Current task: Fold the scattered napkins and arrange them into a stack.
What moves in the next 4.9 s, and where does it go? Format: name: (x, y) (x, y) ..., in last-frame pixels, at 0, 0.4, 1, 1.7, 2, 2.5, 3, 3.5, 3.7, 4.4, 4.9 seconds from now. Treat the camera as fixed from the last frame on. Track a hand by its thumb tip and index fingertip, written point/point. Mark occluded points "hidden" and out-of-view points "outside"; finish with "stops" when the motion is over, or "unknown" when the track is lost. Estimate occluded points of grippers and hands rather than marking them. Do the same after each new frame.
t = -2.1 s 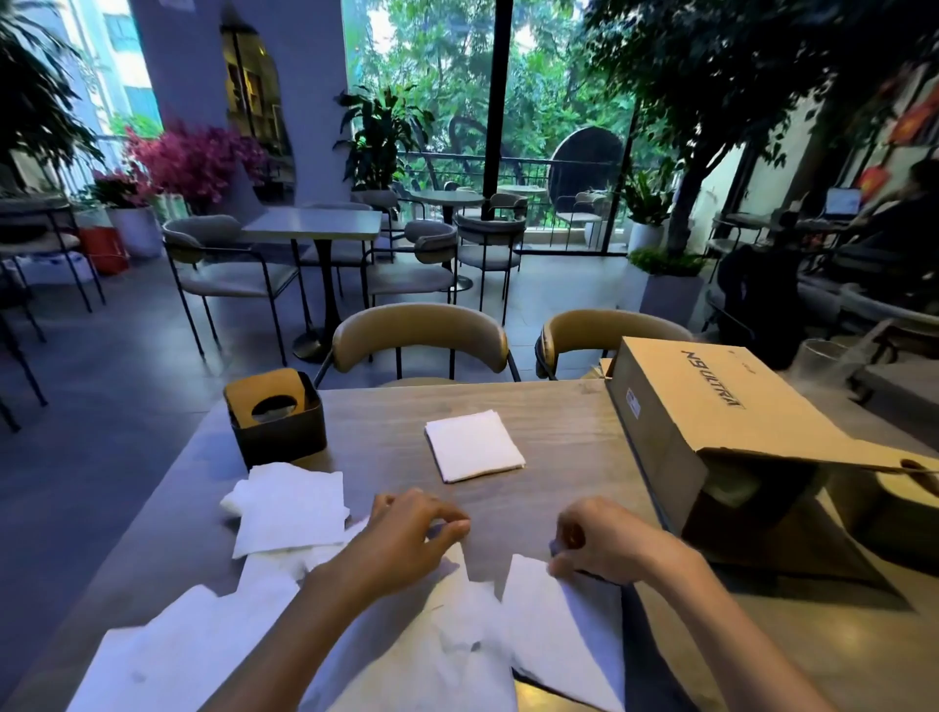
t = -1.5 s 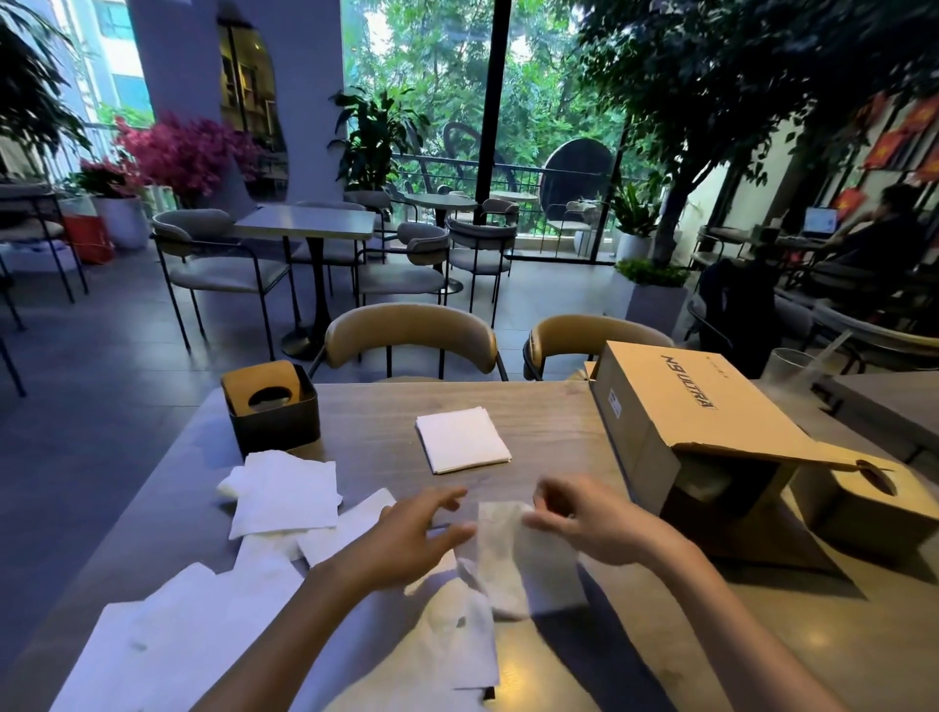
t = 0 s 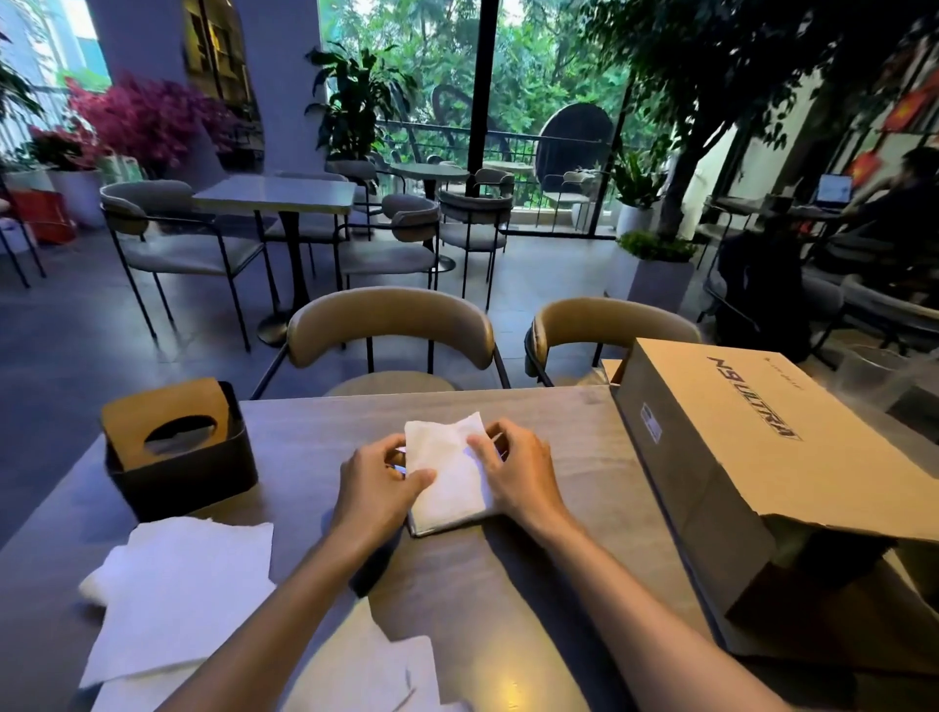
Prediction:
white paper napkin: (448, 467) (439, 473) (439, 499) (439, 499) (439, 499) (439, 499) (439, 499) (439, 499) hidden hidden hidden
white paper napkin: hidden hidden hidden (360, 682) (360, 682) (390, 592) (417, 502) (450, 450) (450, 457) (446, 478) (444, 479)
left hand: (432, 467)/(417, 434) (428, 472)/(399, 414) (446, 474)/(432, 430) (424, 474)/(420, 438) (376, 507)/(392, 505) (369, 581)/(369, 554) (397, 510)/(410, 500) (412, 451)/(418, 469) (413, 456)/(413, 459) (416, 468)/(395, 437) (412, 459)/(389, 428)
right hand: (471, 435)/(478, 452) (465, 443)/(475, 448) (455, 468)/(451, 432) (487, 462)/(480, 428) (362, 612)/(411, 614) (401, 538)/(423, 544) (460, 504)/(475, 456) (494, 416)/(490, 439) (484, 427)/(483, 446) (485, 454)/(493, 455) (483, 455)/(497, 472)

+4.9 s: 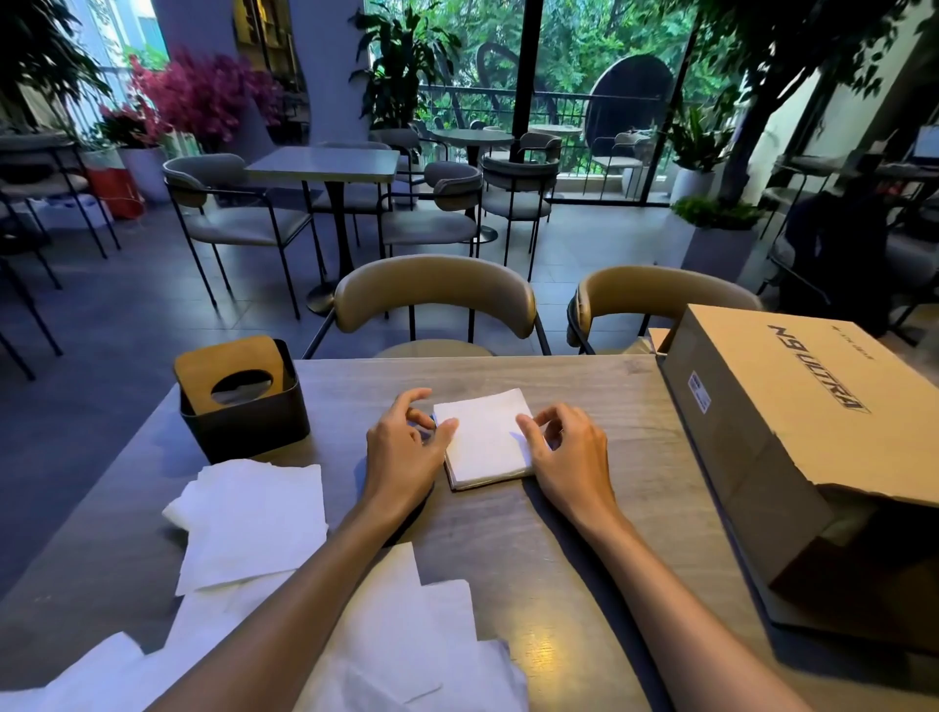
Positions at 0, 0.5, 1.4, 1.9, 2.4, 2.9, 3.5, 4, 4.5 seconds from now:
white paper napkin: (381, 605) (381, 605) (381, 605) (365, 616) (372, 638) (425, 561) (489, 416) (488, 427) (486, 438)
left hand: (453, 417)/(431, 387) (474, 432)/(481, 399) (468, 430)/(470, 392) (384, 609)/(377, 563) (380, 593)/(365, 552) (387, 545)/(383, 508) (449, 410)/(448, 413) (446, 416)/(431, 385) (448, 424)/(442, 393)
right hand: (523, 416)/(536, 433) (489, 421)/(486, 394) (525, 419)/(540, 384) (451, 636)/(477, 611) (382, 666)/(399, 602) (480, 522)/(476, 518) (528, 384)/(529, 396) (527, 403)/(532, 399) (520, 416)/(529, 405)

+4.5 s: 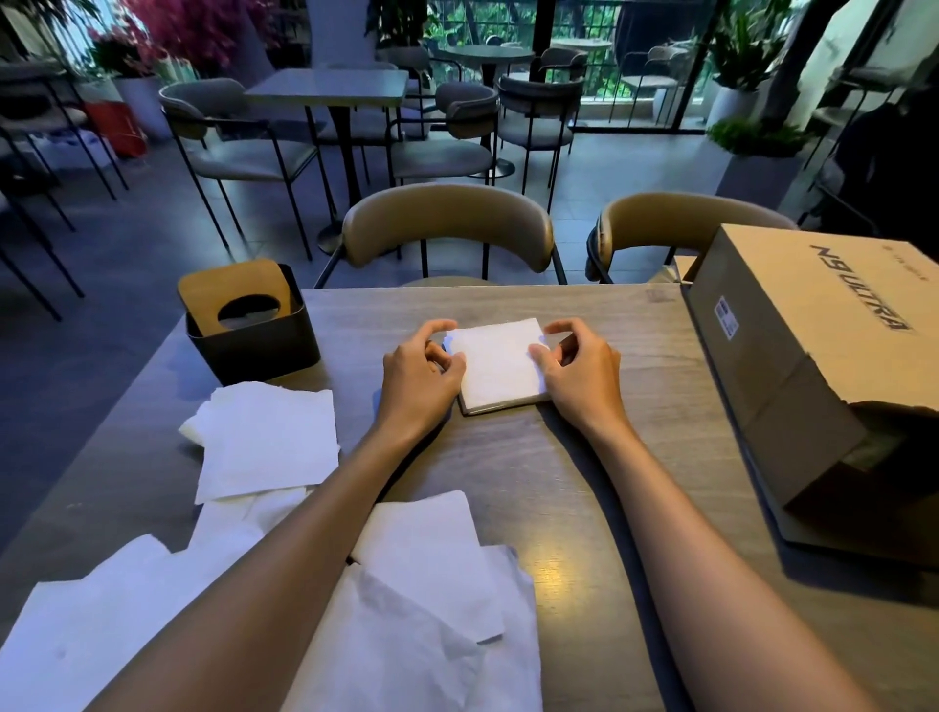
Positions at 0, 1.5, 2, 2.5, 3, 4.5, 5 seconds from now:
white paper napkin: (431, 558) (431, 558) (444, 564) (429, 441) (499, 362) (510, 355) (505, 355)
left hand: (459, 350)/(452, 318) (483, 354)/(467, 315) (426, 473)/(427, 465) (402, 434)/(402, 438) (466, 354)/(453, 316) (497, 360)/(498, 334) (498, 368)/(501, 334)
right hand: (533, 342)/(543, 331) (536, 343)/(534, 298) (421, 545)/(457, 531) (482, 426)/(497, 391) (553, 334)/(540, 349) (527, 344)/(527, 322) (521, 350)/(517, 319)

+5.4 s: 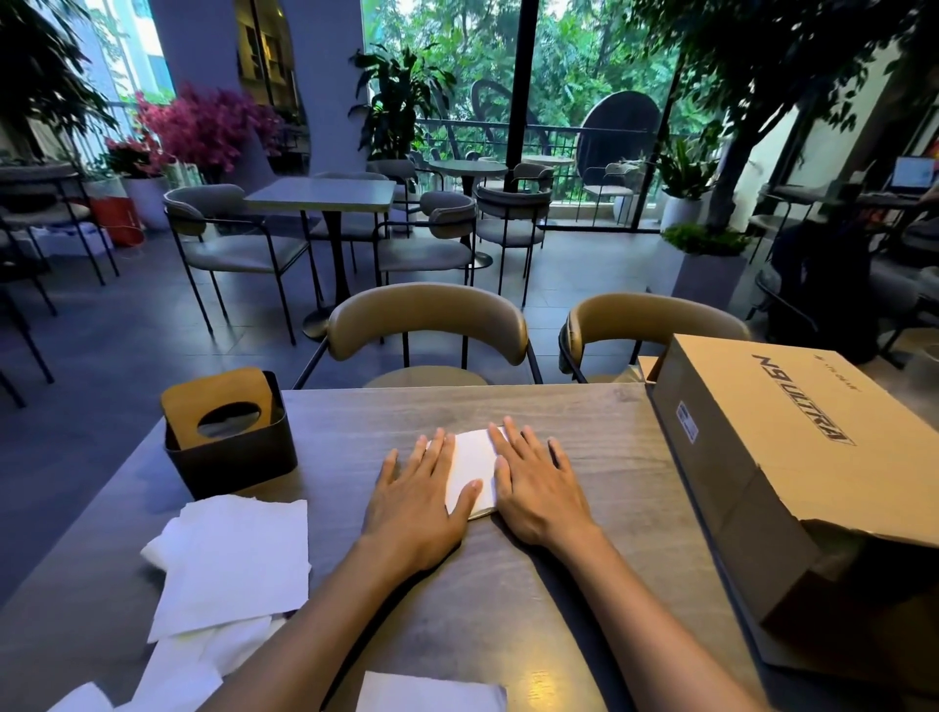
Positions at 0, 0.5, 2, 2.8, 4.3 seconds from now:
white paper napkin: (431, 694) (431, 694) (457, 563) (487, 445) (481, 463)
left hand: (473, 477)/(450, 430) (433, 460)/(439, 444) (417, 582)/(396, 520) (457, 440)/(449, 399) (477, 469)/(469, 429)
right hand: (501, 456)/(495, 420) (522, 441)/(524, 406) (518, 555)/(524, 570) (518, 404)/(514, 413) (495, 463)/(488, 426)

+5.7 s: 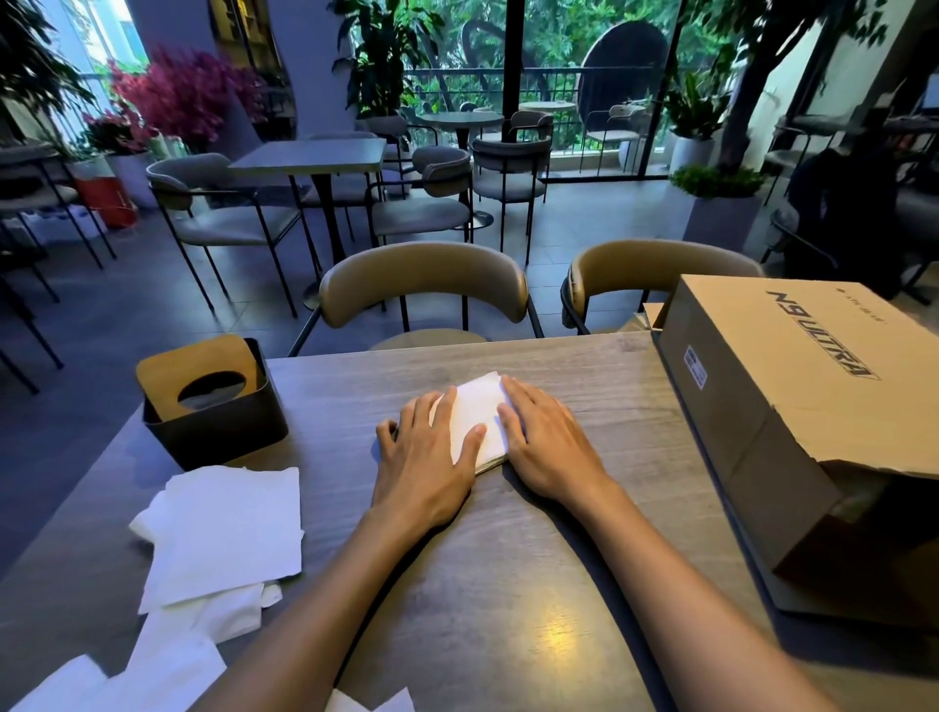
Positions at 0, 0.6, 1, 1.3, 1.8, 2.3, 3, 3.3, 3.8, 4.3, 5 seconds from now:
left hand: (477, 422)/(451, 385) (475, 421)/(455, 386) (405, 493)/(415, 473) outside/(375, 679) (364, 642)/(370, 618) (403, 503)/(399, 510) (401, 506)/(402, 510) (401, 472)/(401, 479) (438, 415)/(416, 393) (504, 462)/(438, 401) (460, 457)/(405, 403)
right hand: (505, 404)/(506, 370) (507, 408)/(502, 369) (499, 481)/(495, 450) (455, 616)/(456, 589) (520, 538)/(525, 518) (523, 448)/(550, 433) (538, 410)/(538, 407) (539, 400)/(539, 405) (519, 398)/(503, 393) (518, 403)/(510, 396) (559, 390)/(568, 374)

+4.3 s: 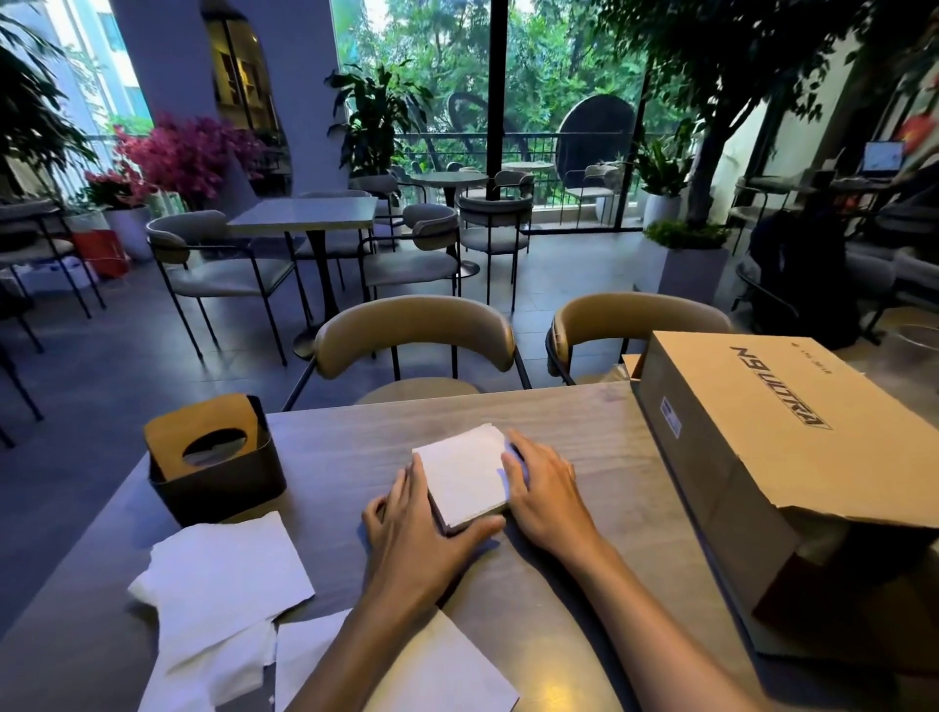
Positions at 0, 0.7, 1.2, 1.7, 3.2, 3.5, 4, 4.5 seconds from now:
white paper napkin: (440, 671) (440, 671) outside outside (465, 467) (467, 465) (474, 466) (475, 470)
left hand: (496, 513)/(433, 454) (455, 510)/(401, 457) (385, 637)/(374, 637) (354, 663)/(367, 595) (452, 461)/(417, 406) (450, 453)/(424, 402) (449, 458)/(428, 413) (462, 441)/(450, 413)
right hand: (508, 454)/(501, 448) (546, 442)/(554, 425) (507, 550)/(514, 539) (420, 614)/(425, 595) (493, 440)/(502, 450) (501, 436)/(508, 452) (506, 440)/(509, 451) (496, 439)/(497, 412)

